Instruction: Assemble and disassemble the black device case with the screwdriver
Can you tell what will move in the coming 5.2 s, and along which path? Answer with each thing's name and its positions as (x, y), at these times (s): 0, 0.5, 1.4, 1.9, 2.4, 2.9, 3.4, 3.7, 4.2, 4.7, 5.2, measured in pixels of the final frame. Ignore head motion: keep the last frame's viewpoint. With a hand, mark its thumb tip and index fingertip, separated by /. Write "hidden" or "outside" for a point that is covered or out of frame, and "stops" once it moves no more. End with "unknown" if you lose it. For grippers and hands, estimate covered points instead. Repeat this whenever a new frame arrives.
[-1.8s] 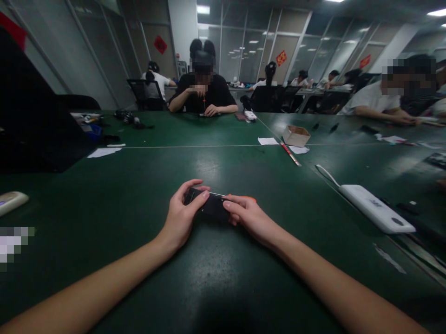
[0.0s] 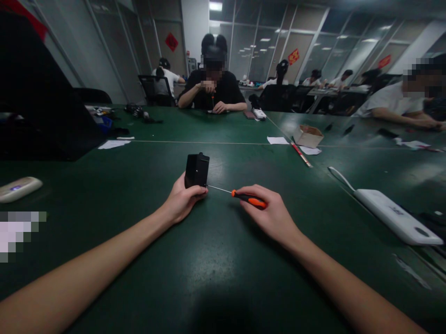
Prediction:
black device case with green circuit board: (197, 172) (198, 172) (200, 174) (197, 177) (199, 178) (199, 179) (199, 180) (199, 179) (198, 181) (196, 184) (195, 187)
orange and black screwdriver: (239, 195) (238, 198) (238, 202) (240, 200) (236, 205) (237, 206) (236, 207) (237, 207) (238, 207) (239, 214) (244, 205)
left hand: (208, 189)/(201, 176) (210, 189)/(202, 176) (210, 192)/(203, 180) (213, 188)/(210, 181) (214, 191)/(208, 190) (214, 191)/(209, 191) (214, 193)/(207, 189) (214, 190)/(209, 191) (215, 194)/(207, 190) (213, 198)/(201, 184) (212, 199)/(198, 183)
right hand: (239, 202)/(234, 194) (237, 202)/(235, 190) (237, 201)/(231, 205) (241, 206)/(233, 195) (238, 211)/(229, 200) (238, 212)/(229, 202) (238, 214)/(229, 204) (238, 212)/(229, 203) (235, 210)/(229, 210) (240, 210)/(233, 211) (241, 205)/(233, 199)

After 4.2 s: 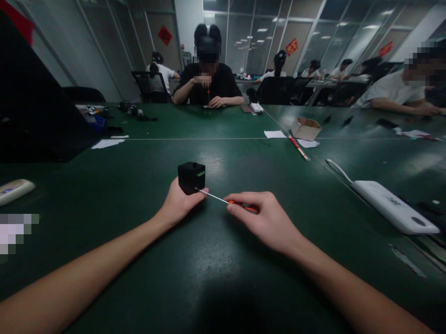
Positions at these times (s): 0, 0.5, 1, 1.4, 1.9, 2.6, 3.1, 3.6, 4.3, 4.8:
left hand: (210, 190)/(201, 187) (207, 194)/(196, 180) (207, 195)/(193, 179) (206, 190)/(192, 179) (205, 187)/(192, 176) (209, 194)/(199, 183) (206, 190)/(194, 178) (206, 189)/(194, 178) (207, 191)/(197, 180) (206, 189)/(203, 183)
right hand: (229, 206)/(223, 206) (234, 206)/(227, 207) (234, 201)/(227, 195) (229, 211)/(228, 197) (228, 210)/(227, 196) (227, 208)/(219, 211) (228, 201)/(221, 204) (230, 206)/(225, 197) (228, 204)/(224, 213) (229, 207)/(225, 193)

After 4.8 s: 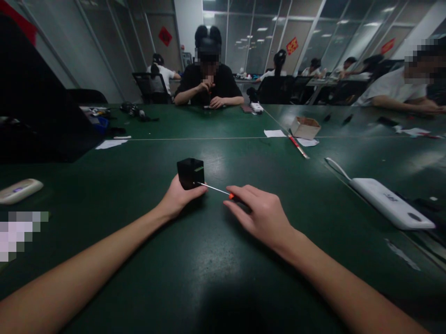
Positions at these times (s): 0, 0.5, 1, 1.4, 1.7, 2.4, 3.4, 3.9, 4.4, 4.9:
black device case with green circuit board: (190, 173) (187, 172) (193, 179) (195, 182) (199, 183) (196, 182) (197, 182) stops
orange and black screwdriver: (232, 196) (237, 194) (234, 194) (233, 195) (235, 198) (235, 193) (234, 193) (240, 195) stops
left hand: (207, 187)/(203, 181) (194, 178)/(198, 173) (203, 189)/(208, 185) (207, 195)/(209, 187) (213, 200)/(210, 192) (209, 196)/(208, 188) (209, 196)/(210, 191) (211, 197)/(211, 190) stops
right hand: (229, 203)/(225, 190) (232, 197)/(229, 190) (229, 197)/(226, 190) (228, 199)/(224, 194) (232, 199)/(225, 201) (236, 197)/(228, 183) (235, 200)/(230, 190) (236, 199)/(235, 200) (238, 199)/(241, 190) (239, 197)/(244, 190)

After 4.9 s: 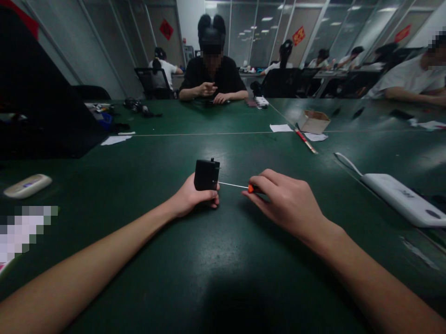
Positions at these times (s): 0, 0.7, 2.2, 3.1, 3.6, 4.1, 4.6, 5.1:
black device case with green circuit board: (207, 176) (209, 177) (197, 168) (191, 168) (198, 171) (215, 183) (222, 190) (222, 196)
orange and black screwdriver: (251, 188) (252, 189) (241, 196) (229, 197) (243, 186) (243, 191) (246, 191) (258, 180)
left hand: (220, 194)/(218, 186) (221, 196)/(219, 187) (205, 168)/(205, 167) (199, 163)/(203, 166) (207, 168)/(206, 167) (222, 192)/(217, 172) (222, 200)/(219, 180) (222, 201)/(223, 187)
right hand: (248, 192)/(253, 186) (255, 186)/(255, 188) (235, 200)/(237, 207) (225, 194)/(225, 209) (233, 190)/(234, 190) (229, 201)/(231, 187) (236, 202)/(235, 191) (255, 180)/(252, 184)

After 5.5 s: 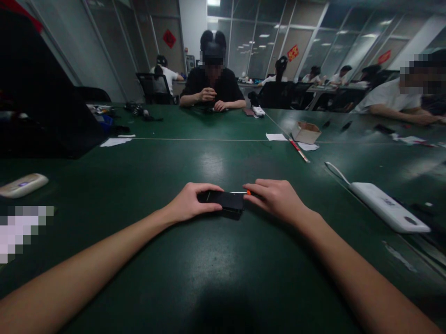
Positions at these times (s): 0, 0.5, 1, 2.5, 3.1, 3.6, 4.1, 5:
black device case with green circuit board: (222, 203) (223, 203) (224, 202) (224, 204) (228, 195) (242, 196) (239, 194) (235, 197)
flat black case cover: hidden hidden hidden (201, 167) (206, 172) (218, 177) stops
orange and black screwdriver: (249, 193) (243, 192) (239, 188) (240, 186) hidden hidden hidden hidden
left hand: (222, 209)/(224, 193) (223, 208)/(225, 193) (223, 207)/(227, 190) (200, 170)/(209, 168) (206, 175)/(211, 169) (212, 178)/(221, 176) (213, 180)/(211, 176) (212, 180)/(210, 176)
right hand: (246, 197)/(244, 188) (241, 194)/(232, 193) (244, 190)/(235, 184) (229, 222)/(233, 197) (239, 191)/(239, 178) (249, 180)/(229, 181) (247, 181)/(232, 178) (243, 189)/(231, 178)

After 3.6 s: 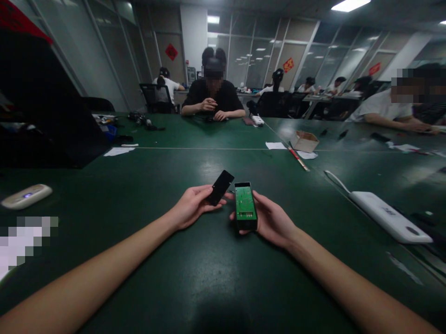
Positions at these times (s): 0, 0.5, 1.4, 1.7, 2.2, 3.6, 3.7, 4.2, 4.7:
black device case with green circuit board: (245, 207) (242, 205) (238, 208) (239, 204) (244, 201) (245, 198) (243, 198) stops
flat black case cover: (220, 187) (220, 186) (219, 187) (225, 190) (233, 191) (237, 193) (237, 195) (238, 196) (242, 196)
left hand: (215, 189)/(223, 186) (215, 191)/(213, 186) (215, 191)/(212, 186) (221, 196)/(218, 190) (225, 204)/(230, 192) (236, 217)/(233, 189) (237, 215)/(233, 189) (238, 218)/(234, 186) (227, 199)/(229, 189)
right hand: (251, 191)/(231, 191) (249, 192)/(234, 188) (245, 200)/(234, 189) (245, 200)/(238, 188) (246, 197)/(248, 184) (248, 197)/(249, 176) (248, 197)/(249, 176) (249, 198)/(241, 182) (251, 189)/(246, 187)

